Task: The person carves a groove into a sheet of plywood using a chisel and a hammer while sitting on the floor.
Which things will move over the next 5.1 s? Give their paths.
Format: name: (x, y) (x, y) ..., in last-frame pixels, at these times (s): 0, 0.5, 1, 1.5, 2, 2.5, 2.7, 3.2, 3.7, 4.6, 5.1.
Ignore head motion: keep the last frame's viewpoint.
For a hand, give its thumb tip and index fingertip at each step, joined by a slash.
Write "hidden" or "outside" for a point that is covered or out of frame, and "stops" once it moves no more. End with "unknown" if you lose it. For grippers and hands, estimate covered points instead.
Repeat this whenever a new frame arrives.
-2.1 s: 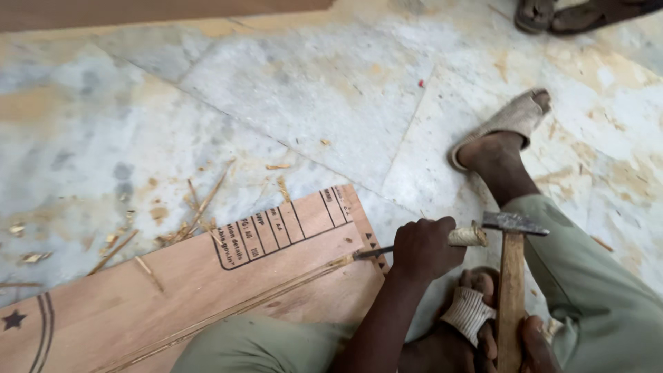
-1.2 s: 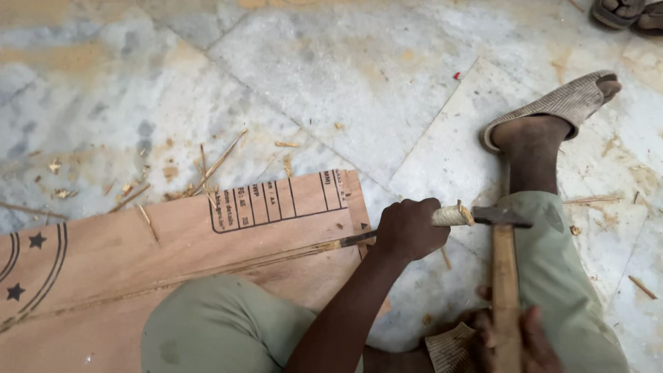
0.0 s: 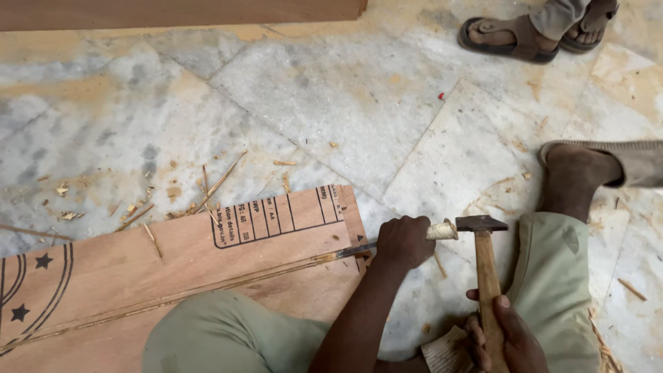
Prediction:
chisel with a pale wrapped handle: (398, 240) (392, 241) (390, 244) (391, 240) (387, 243) (383, 242) (389, 249) (385, 239) (395, 252) (386, 248) (381, 249)
hammer with a wooden handle: (489, 288) (489, 289) (527, 287) (487, 294) (486, 290) (495, 286) (509, 287) (487, 295) (485, 299) (483, 298) (504, 299)
left hand: (429, 242)/(422, 236) (425, 245)/(418, 238) (424, 248)/(414, 240) (421, 244)/(412, 235) (416, 239)/(408, 233) (415, 247)/(403, 239) (424, 247)/(404, 233) (430, 241)/(419, 232) (431, 257)/(423, 251) (416, 252)/(409, 247) (410, 250)/(401, 246)
right hand: (500, 300)/(468, 299) (517, 295)/(484, 300) (542, 282)/(504, 282) (507, 289)/(478, 295) (493, 288)/(469, 293) (500, 274)/(477, 284) (523, 290)/(492, 295) (499, 292)/(468, 296) (498, 300)/(466, 302) (490, 304)/(468, 298) (509, 293)/(490, 300)

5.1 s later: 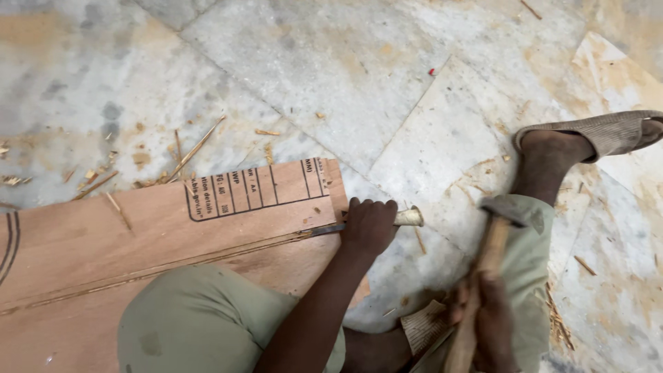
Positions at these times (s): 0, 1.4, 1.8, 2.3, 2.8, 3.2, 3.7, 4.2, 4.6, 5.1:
chisel with a pale wrapped handle: (367, 224) (389, 237) (382, 228) (377, 224) (371, 225) (367, 222) (363, 226) (360, 228) (279, 162) (266, 209)
hammer with a wooden handle: (482, 280) (466, 286) (466, 283) (482, 273) (501, 281) (482, 282) (474, 273) (465, 279) (474, 284) (473, 289)
left hand: (395, 227)/(387, 222) (418, 256)/(421, 236) (412, 241)/(407, 232) (408, 224)/(402, 223) (399, 224)/(396, 222) (395, 222)/(392, 220) (389, 227)/(385, 224) (389, 228)/(381, 221) (311, 172)/(298, 164) (304, 230)/(301, 215)
right hand: (487, 274)/(468, 280) (475, 276)/(452, 269) (471, 276)/(449, 270) (483, 290)/(470, 284) (503, 284)/(483, 274) (482, 274)/(467, 270) (475, 264)/(456, 261) (465, 278)/(446, 277) (475, 269)/(454, 269) (471, 272)/(452, 270)

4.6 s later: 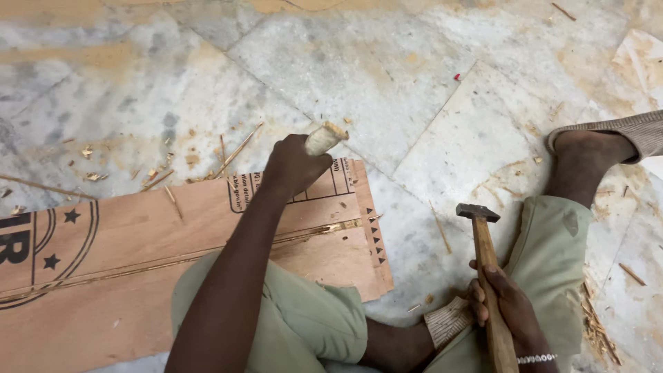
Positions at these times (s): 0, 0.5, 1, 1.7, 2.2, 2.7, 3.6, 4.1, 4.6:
chisel with a pale wrapped handle: (300, 157) (287, 202) (362, 195) (400, 222) (398, 221) (393, 221) hidden hidden (375, 231)
hammer with a wooden handle: (489, 280) (488, 286) (486, 282) (487, 274) (549, 274) (487, 279) hidden hidden hidden
left hand: (331, 167)/(318, 160) (322, 223)/(319, 209) (410, 193)/(389, 189) (429, 231)/(426, 224) (427, 224)/(423, 222) (419, 225)/(417, 223) unknown
right hand: (490, 265)/(469, 266) (486, 268)/(467, 266) (480, 266)/(467, 263) (483, 264)/(468, 260) (547, 278)/(524, 263) (482, 286)/(474, 282) unknown

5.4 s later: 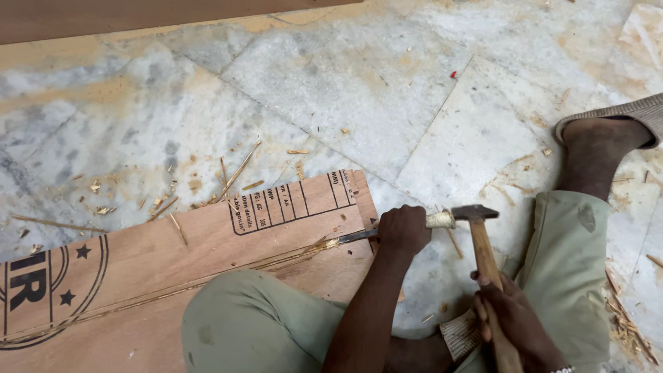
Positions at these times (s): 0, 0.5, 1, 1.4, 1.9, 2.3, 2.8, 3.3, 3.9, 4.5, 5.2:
chisel with a pale wrapped handle: (397, 229) (396, 232) (412, 228) (417, 218) (420, 212) (415, 215) (414, 223) (438, 223) (430, 221) (419, 223) (410, 225)
hammer with a wooden handle: (490, 282) (518, 288) (515, 295) (524, 281) (541, 266) (508, 266) (528, 266) (542, 274) (542, 271) (531, 271) (536, 274)
left hand: (424, 226)/(418, 226) (425, 236)/(418, 231) (448, 228)/(438, 219) (449, 220)/(443, 214) (451, 216)/(446, 212) (444, 216)/(438, 212) (439, 226)/(433, 221) (465, 227)/(461, 224) (455, 225)/(453, 222) (444, 228)/(442, 226) (434, 230)/(432, 226)
right hand: (501, 269)/(486, 272) (513, 277)/(495, 278) (514, 276)/(493, 277) (527, 269)/(504, 267) (548, 252)/(522, 250) (522, 256)/(507, 257) (522, 258)/(503, 260) (539, 265)/(521, 266) (542, 264)/(520, 264) (536, 265)/(519, 270) (527, 273)/(511, 271)

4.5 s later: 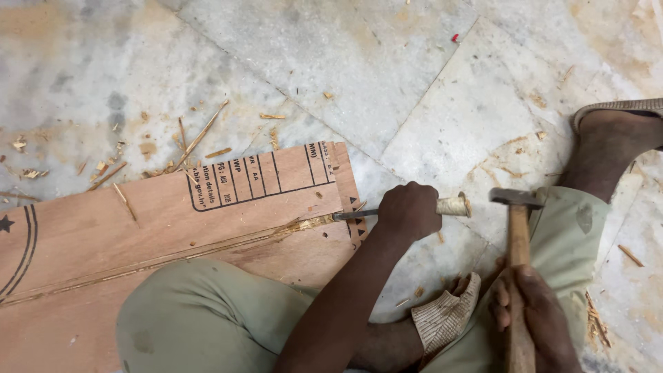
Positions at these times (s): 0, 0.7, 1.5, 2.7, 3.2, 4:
chisel with a pale wrapped handle: (402, 210) (392, 210) (388, 207) (397, 205) (385, 202) (378, 201)
hammer with a wooden handle: (519, 274) (523, 277) (538, 277) (491, 275) (501, 267) (503, 269)
left hand: (430, 218)/(428, 215) (418, 218)/(416, 213) (414, 213)/(408, 205) (429, 214)/(422, 208) (415, 208)/(410, 206) (405, 203)/(403, 201)
right hand: (526, 268)/(505, 270) (514, 275)/(496, 270) (528, 269)/(506, 269) (492, 271)/(470, 269) (502, 261)/(480, 259) (509, 249)/(489, 250)

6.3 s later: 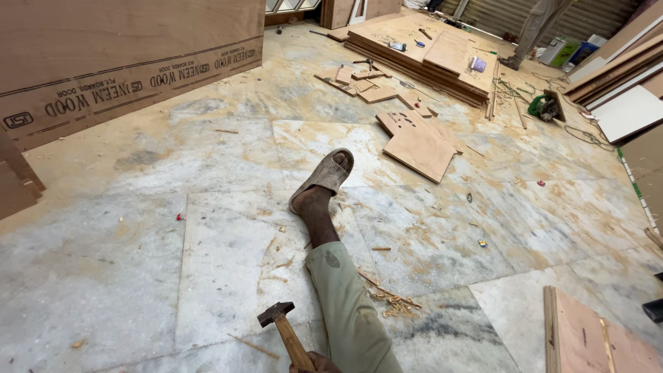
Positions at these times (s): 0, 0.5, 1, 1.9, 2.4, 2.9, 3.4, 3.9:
hammer with a wooden handle: (293, 347) (292, 352) (291, 346) (276, 360) (281, 365) (278, 360) (271, 350) (266, 363)
right hand: (290, 370)/(293, 365) (290, 370)/(293, 370) (288, 360)/(290, 364) (267, 358)/(263, 366) (271, 362)/(267, 368) (276, 354)/(269, 368) (263, 347)/(256, 358) (259, 347)/(256, 361)

